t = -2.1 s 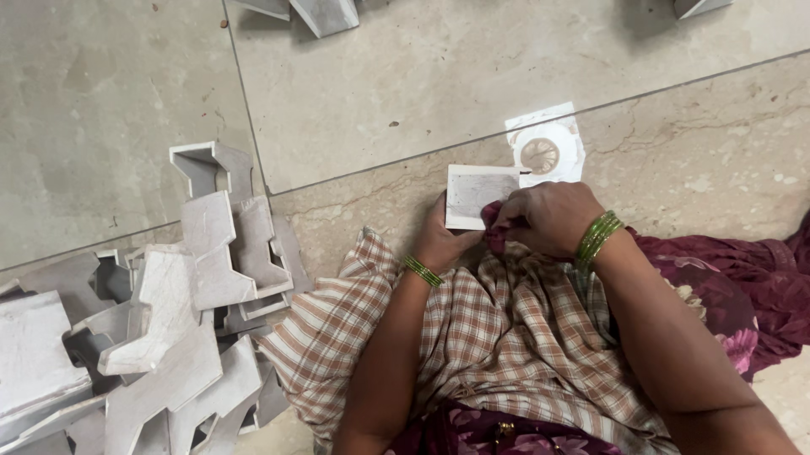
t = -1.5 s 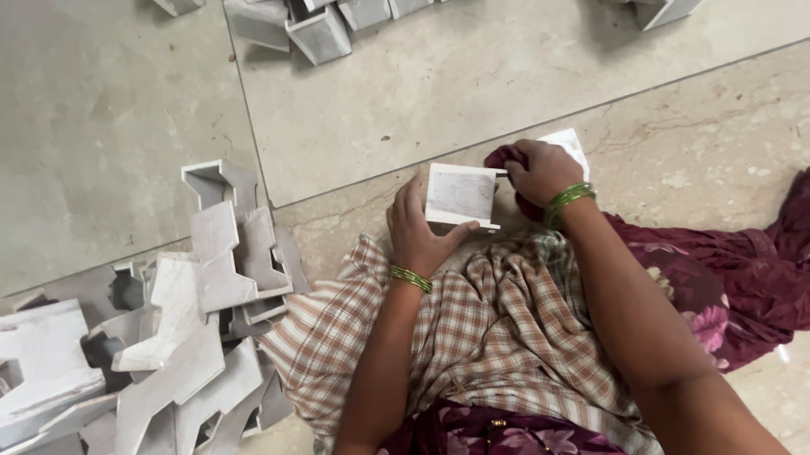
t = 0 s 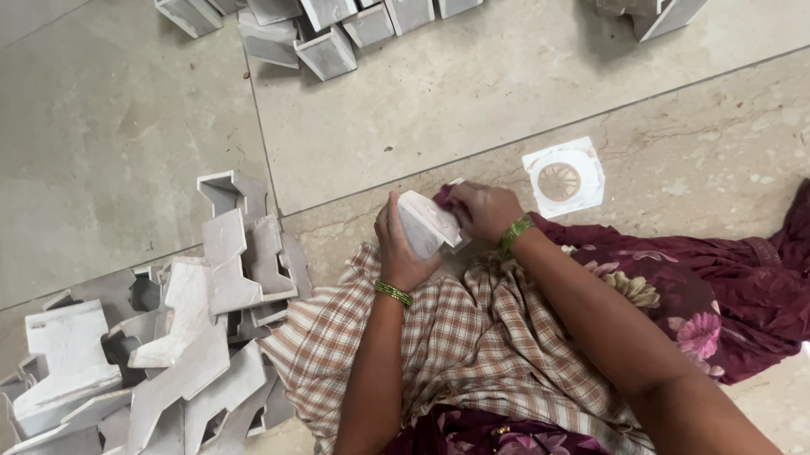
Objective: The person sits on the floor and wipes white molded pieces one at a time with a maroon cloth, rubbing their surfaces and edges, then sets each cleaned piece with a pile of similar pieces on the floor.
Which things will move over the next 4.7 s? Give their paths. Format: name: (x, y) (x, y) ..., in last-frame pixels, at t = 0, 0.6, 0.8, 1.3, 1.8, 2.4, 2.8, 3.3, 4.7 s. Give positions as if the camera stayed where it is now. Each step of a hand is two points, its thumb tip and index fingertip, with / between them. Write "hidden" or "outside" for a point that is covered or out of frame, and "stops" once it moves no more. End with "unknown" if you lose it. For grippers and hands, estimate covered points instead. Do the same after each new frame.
white U-shaped molded piece: (429, 224) (449, 221) (447, 223) (436, 212) (420, 219) (433, 216) (435, 217) (427, 216) (420, 207)
maroon cloth: (447, 197) (481, 188) (469, 191) (459, 198) (447, 186) (522, 170) (509, 158) (514, 166) (510, 192)
left hand: (442, 251)/(389, 194) (451, 253)/(410, 191) (453, 253)/(411, 191) (448, 245)/(396, 190) (437, 223)/(374, 206) (443, 226)/(379, 203) (448, 227)/(382, 201) (438, 221)/(376, 211) (418, 208)/(387, 217)
right hand: (456, 206)/(454, 202) (485, 191)/(482, 182) (480, 198)/(481, 189) (478, 206)/(478, 199) (462, 203)/(451, 193) (522, 174)/(507, 172) (509, 173)/(493, 171) (516, 174)/(508, 165) (509, 194)/(508, 182)

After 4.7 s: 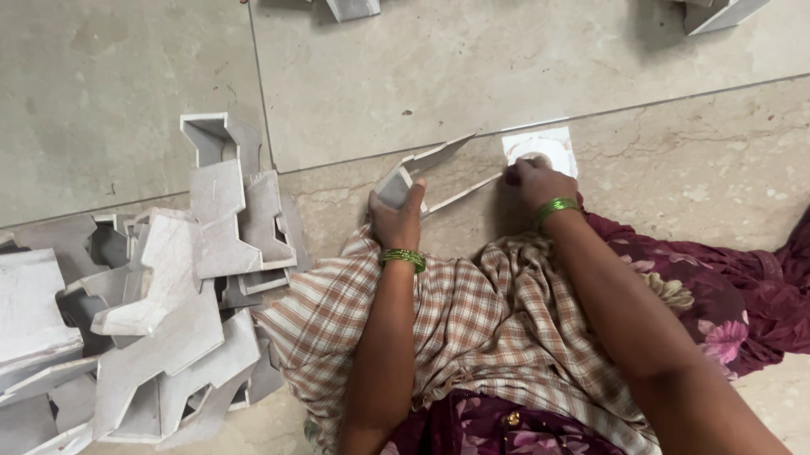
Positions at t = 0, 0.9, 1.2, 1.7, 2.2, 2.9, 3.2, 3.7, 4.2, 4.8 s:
white U-shaped molded piece: (421, 179) (415, 163) (422, 164) (418, 169) (431, 175) (452, 184) (418, 178) (426, 180) (437, 217) (481, 157)
maroon cloth: (514, 176) (492, 166) (474, 191) (449, 195) (468, 147) (459, 175) (470, 159) (531, 171) (557, 185) (589, 179)
left hand: (422, 180)/(384, 186) (372, 190)/(401, 179) (380, 190)/(408, 177) (378, 189)/(399, 178) (391, 188)/(424, 177) (408, 197)/(440, 186) (384, 202)/(433, 181) (388, 197)/(437, 165) (390, 228)/(409, 175) (469, 199)/(412, 138)
right hand: (513, 177)/(512, 164) (503, 162)/(494, 136) (475, 190)/(463, 184) (457, 208)/(441, 190) (454, 158)/(453, 155) (454, 192)/(451, 170) (477, 168)/(471, 138) (542, 179)/(537, 147) (569, 197)/(566, 158) (600, 168)/(596, 149)

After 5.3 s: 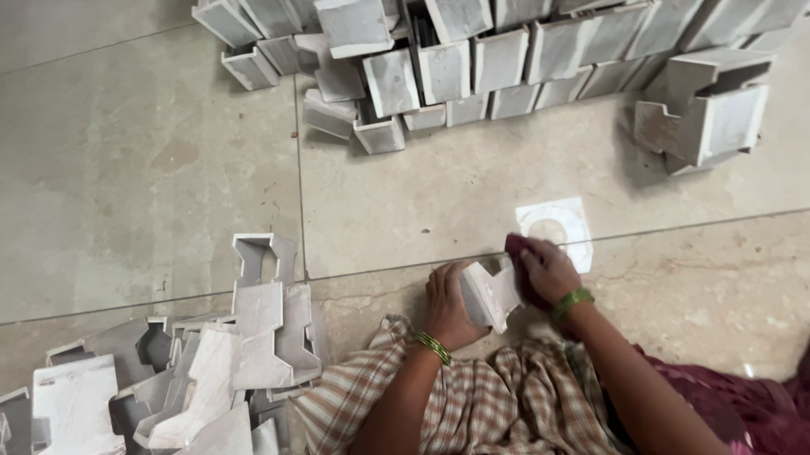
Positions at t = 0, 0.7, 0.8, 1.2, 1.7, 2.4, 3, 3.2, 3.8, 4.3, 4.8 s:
white U-shaped molded piece: (490, 293) (478, 286) (485, 275) (475, 288) (477, 279) (480, 285) (482, 285) (476, 294) (486, 301) (479, 289) (481, 276)
maroon cloth: (519, 255) (492, 277) (476, 290) (486, 285) (525, 249) (529, 251) (518, 273) (494, 283) (511, 253) (505, 271) (499, 282)
left hand: (492, 322)/(464, 260) (482, 316)/(452, 255) (481, 318)/(452, 256) (479, 319)/(451, 257) (468, 301)/(463, 262) (485, 320)/(463, 266) (478, 316)/(465, 265) (479, 313)/(466, 269) (493, 326)/(484, 280) (480, 310)/(457, 262) (473, 308)/(447, 256)
right hand: (525, 250)/(524, 239) (504, 290)/(489, 273) (498, 305)/(479, 285) (500, 296)/(490, 276) (531, 260)/(529, 241) (536, 256)/(533, 241) (511, 277)/(518, 269) (508, 292)/(494, 281) (519, 268)/(512, 255) (519, 284)/(507, 276) (506, 294)/(508, 288)

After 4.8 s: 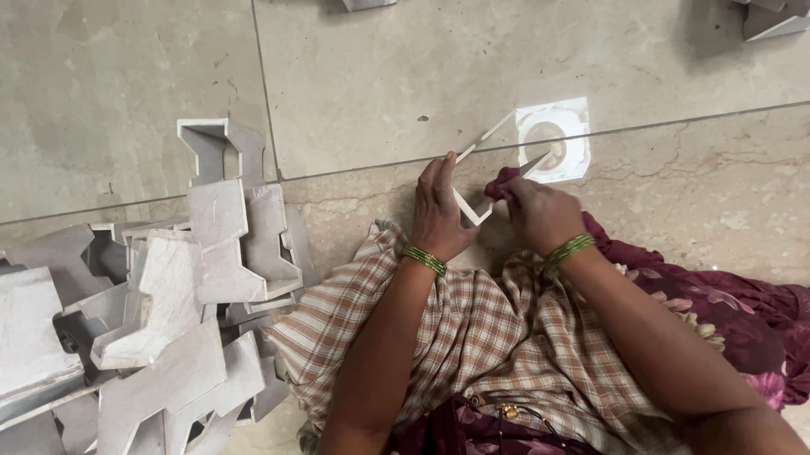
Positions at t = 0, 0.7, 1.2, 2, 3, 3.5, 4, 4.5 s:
white U-shaped molded piece: (489, 174) (489, 176) (515, 164) (501, 188) (496, 193) stops
maroon cloth: (502, 185) (486, 245) (475, 180) (585, 203) (649, 188) (648, 204) (587, 161) (539, 190)
left hand: (472, 213)/(446, 153) (480, 216)/(430, 155) (496, 215)/(472, 165) (455, 188)/(471, 153) (508, 229)/(495, 227) (508, 247)/(498, 245) (472, 243)/(426, 198) (473, 227)/(410, 162)
right hand: (510, 198)/(512, 191) (491, 246)/(481, 244) (482, 210)/(482, 192) (589, 179)/(583, 167) (667, 170)/(676, 154) (671, 176)/(665, 168) (602, 128)/(595, 117) (547, 175)/(539, 167)

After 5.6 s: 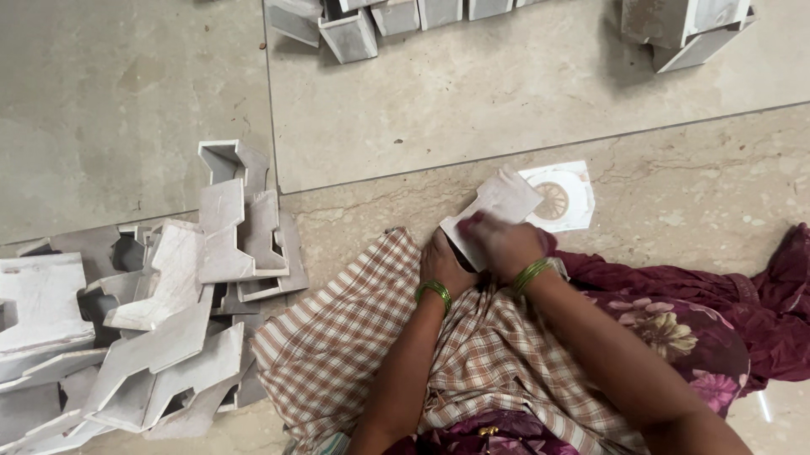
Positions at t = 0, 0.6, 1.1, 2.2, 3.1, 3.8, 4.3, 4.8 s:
white U-shaped molded piece: (491, 211) (502, 213) (504, 216) (501, 214) (495, 221) (502, 214) (506, 217) (510, 222)
maroon cloth: (473, 225) (458, 235) (473, 231) (477, 236) (527, 196) (498, 226) (538, 206) (550, 183)
left hand: (487, 264)/(440, 224) (491, 277)/(457, 232) (490, 273)/(455, 229) (491, 265)/(447, 219) (494, 273)/(448, 221) (494, 271)/(452, 225) (512, 269)/(470, 222) (526, 266)/(484, 216)
right hand: (485, 242)/(471, 231) (472, 243)/(463, 237) (485, 242)/(469, 236) (487, 241)/(475, 237) (530, 202)/(536, 194) (508, 241)/(497, 233) (544, 210)/(546, 208) (553, 188)/(562, 176)

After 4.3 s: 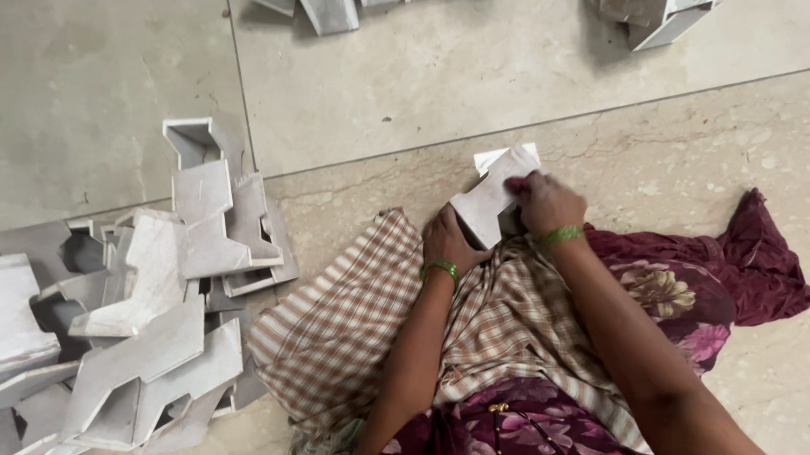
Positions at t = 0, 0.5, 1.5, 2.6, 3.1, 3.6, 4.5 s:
white U-shaped molded piece: (494, 195) (504, 197) (506, 188) (511, 186) (506, 192) (503, 193) (499, 193)
maroon cloth: (518, 185) (528, 162) (491, 182) (483, 218) (518, 191) (531, 167) (491, 188)
left hand: (493, 247)/(450, 203) (507, 243)/(464, 196) (500, 238)/(460, 196) (488, 233)/(463, 194) (502, 245)/(460, 200) stops
right hand: (523, 188)/(524, 186) (532, 166)/(539, 154) (485, 186)/(491, 188) (491, 218)/(492, 214) (510, 195)/(524, 198) (533, 166)/(538, 163) (498, 195)/(507, 192)

